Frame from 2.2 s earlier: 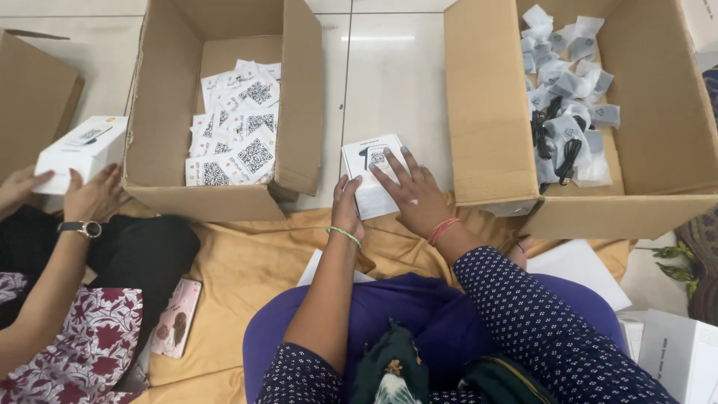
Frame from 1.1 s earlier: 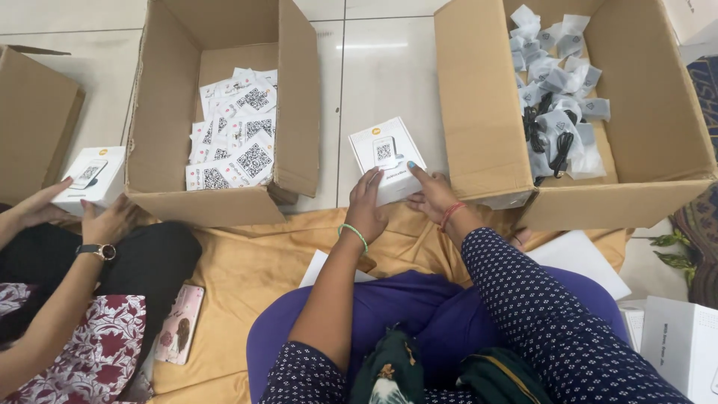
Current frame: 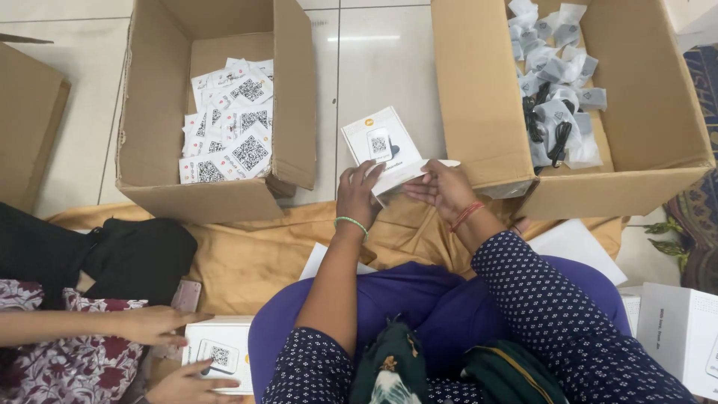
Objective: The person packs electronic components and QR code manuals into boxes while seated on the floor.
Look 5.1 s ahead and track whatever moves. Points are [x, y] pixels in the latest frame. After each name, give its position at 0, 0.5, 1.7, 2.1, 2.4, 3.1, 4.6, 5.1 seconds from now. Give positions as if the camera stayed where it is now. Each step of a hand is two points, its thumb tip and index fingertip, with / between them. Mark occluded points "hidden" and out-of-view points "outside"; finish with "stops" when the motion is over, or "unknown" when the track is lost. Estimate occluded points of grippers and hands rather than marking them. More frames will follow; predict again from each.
white product box with QR picture: [384, 151] [391, 161] [399, 159] [398, 159] [399, 161] [399, 161] [417, 168] [403, 170]
wrapped charger with black cable: hidden hidden hidden hidden hidden [419, 202] [605, 98] [605, 98]
left hand: [377, 203]/[381, 164] [370, 188]/[383, 168] [385, 179]/[379, 155] [387, 178]/[381, 156] [387, 179]/[383, 157] [386, 184]/[388, 155] [392, 197]/[375, 172] [362, 176]/[362, 173]
right hand: [427, 165]/[429, 178] [421, 206]/[401, 188] [387, 184]/[389, 165] [387, 182]/[389, 168] [386, 196]/[385, 171] [431, 215]/[406, 209] [463, 122]/[456, 109] [448, 212]/[420, 140]

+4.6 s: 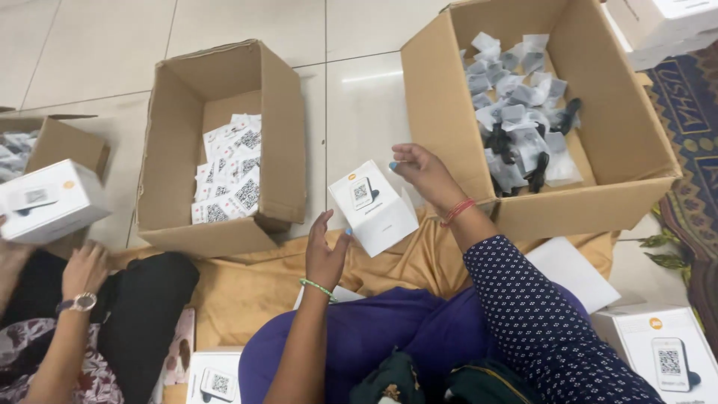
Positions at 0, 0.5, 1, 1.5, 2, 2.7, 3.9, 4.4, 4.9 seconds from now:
white product box with QR picture: [370, 204] [362, 206] [349, 198] [354, 195] [360, 193] [353, 194] [357, 206] stops
left hand: [348, 233]/[331, 212] [327, 215]/[332, 211] [340, 226]/[325, 194] [336, 220]/[326, 194] [339, 218]/[332, 198] [332, 221]/[330, 204] [359, 250]/[324, 214] [330, 216]/[318, 197] [321, 215]/[322, 201]
right hand: [401, 160]/[397, 147] [402, 243]/[368, 178] [398, 181]/[390, 169] [358, 225]/[350, 213] [351, 233]/[358, 225] [359, 254]/[352, 236] [391, 245]/[379, 200] [382, 186]/[375, 186] [382, 184]/[381, 185]

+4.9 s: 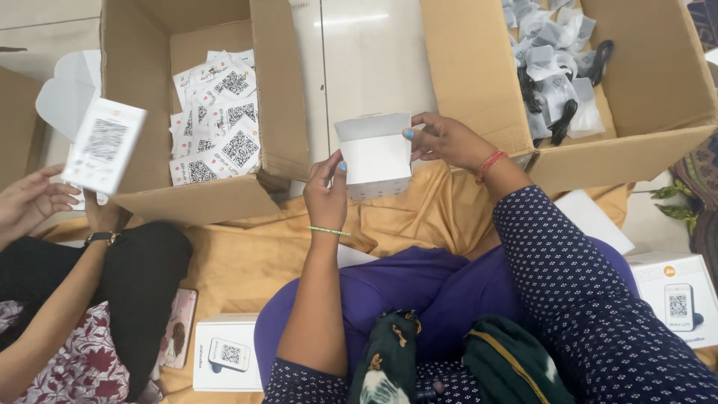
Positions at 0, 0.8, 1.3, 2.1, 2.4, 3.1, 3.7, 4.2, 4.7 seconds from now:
white product box with QR picture: [376, 158] [375, 165] [375, 168] [373, 152] [366, 151] [562, 136] [652, 316] [682, 306] [682, 306]
left hand: [341, 165]/[340, 149] [339, 168]/[337, 158] [356, 176]/[344, 169] [363, 178]/[344, 174] [358, 177]/[340, 163] [617, 210]/[562, 150] outside/[693, 304] [568, 170]/[568, 152] [219, 284]/[207, 266]
right hand: [410, 131]/[405, 132] [414, 149]/[405, 129] [403, 170]/[408, 124] [395, 167]/[407, 141] [390, 161]/[402, 145] outside outside [642, 234]/[668, 174] [288, 283]/[263, 240]

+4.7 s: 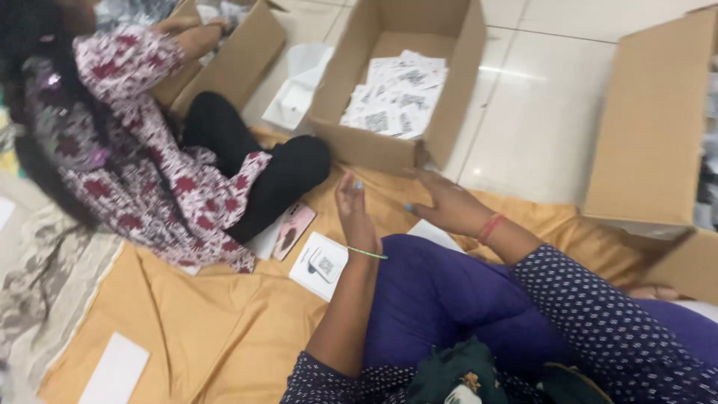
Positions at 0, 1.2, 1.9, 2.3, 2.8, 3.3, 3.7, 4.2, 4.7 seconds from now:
white product box with QR picture: [321, 266] [475, 146] [485, 159] [487, 163] [520, 187] [505, 176] [500, 167] [492, 164] [501, 161]
left hand: [359, 187]/[352, 173] [451, 165]/[428, 134] [468, 161]/[453, 156] [471, 165]/[455, 159] [493, 183]/[498, 159] [482, 162]/[437, 151] [481, 181]/[449, 167] [483, 167]/[460, 157] [485, 172]/[471, 177]
right hand: [412, 207]/[409, 167] [504, 182]/[521, 132] [515, 164]/[513, 176] [510, 176]/[500, 194] [541, 167]/[546, 165] [531, 168]/[536, 183] [523, 170]/[550, 158] [517, 181]/[528, 176] [525, 170]/[538, 178]

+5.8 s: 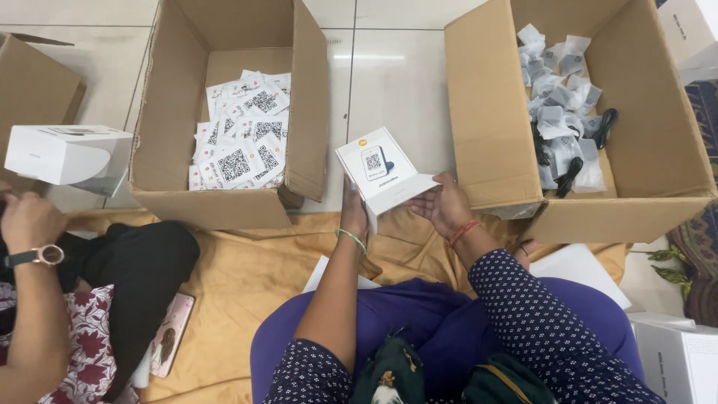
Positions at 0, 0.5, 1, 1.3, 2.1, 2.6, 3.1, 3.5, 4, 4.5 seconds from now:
white product box with QR picture: [381, 172] [391, 169] [390, 169] [388, 174] [392, 173] [391, 172] [390, 170] [393, 171] [392, 175] [406, 182]
wrapped charger with black cable: hidden hidden hidden hidden hidden hidden hidden hidden [414, 206] [444, 159]
left hand: [360, 187]/[346, 176] [396, 213]/[380, 170] [367, 180]/[364, 170] [364, 174]/[362, 172] [369, 186]/[369, 167] [372, 188]/[372, 171] [371, 185]/[371, 171] [372, 186]/[372, 172] [372, 189]/[372, 170] [362, 205]/[384, 186]
right hand: [436, 176]/[417, 184] [454, 157]/[437, 175] [404, 219]/[385, 200] [399, 222]/[391, 214] [404, 201]/[389, 179] [384, 191]/[386, 182] [383, 188]/[385, 184] [392, 196]/[389, 179] [428, 223]/[411, 199] [464, 161]/[470, 136]

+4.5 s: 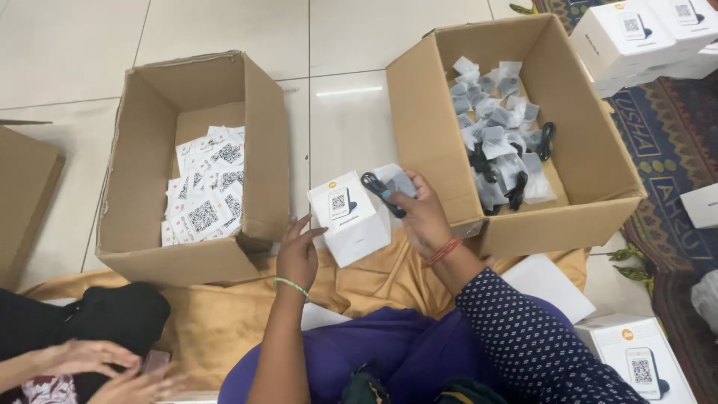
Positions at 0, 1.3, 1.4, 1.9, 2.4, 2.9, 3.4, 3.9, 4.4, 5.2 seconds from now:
white product box with QR picture: [349, 215] [349, 215] [349, 215] [343, 218] [335, 220] [328, 224] [338, 217] [338, 212] [326, 216] [336, 221]
wrapped charger with black cable: [388, 190] [492, 148] stops
left hand: [310, 246]/[327, 225] [302, 243]/[294, 226] [297, 258]/[284, 237] [336, 263]/[315, 218] [343, 259]/[312, 230] [309, 236]/[312, 220] [310, 237]/[310, 224] [308, 236]/[312, 228] [309, 241]/[308, 225] [345, 283]/[332, 241]
right hand: [390, 195]/[395, 170] [411, 163]/[414, 144] [383, 191]/[387, 165] [386, 242]/[349, 203] [377, 212]/[359, 199] [367, 283]/[377, 276] [339, 249]/[339, 241] [333, 248]/[334, 229] [339, 250]/[329, 250] [365, 264]/[348, 224]

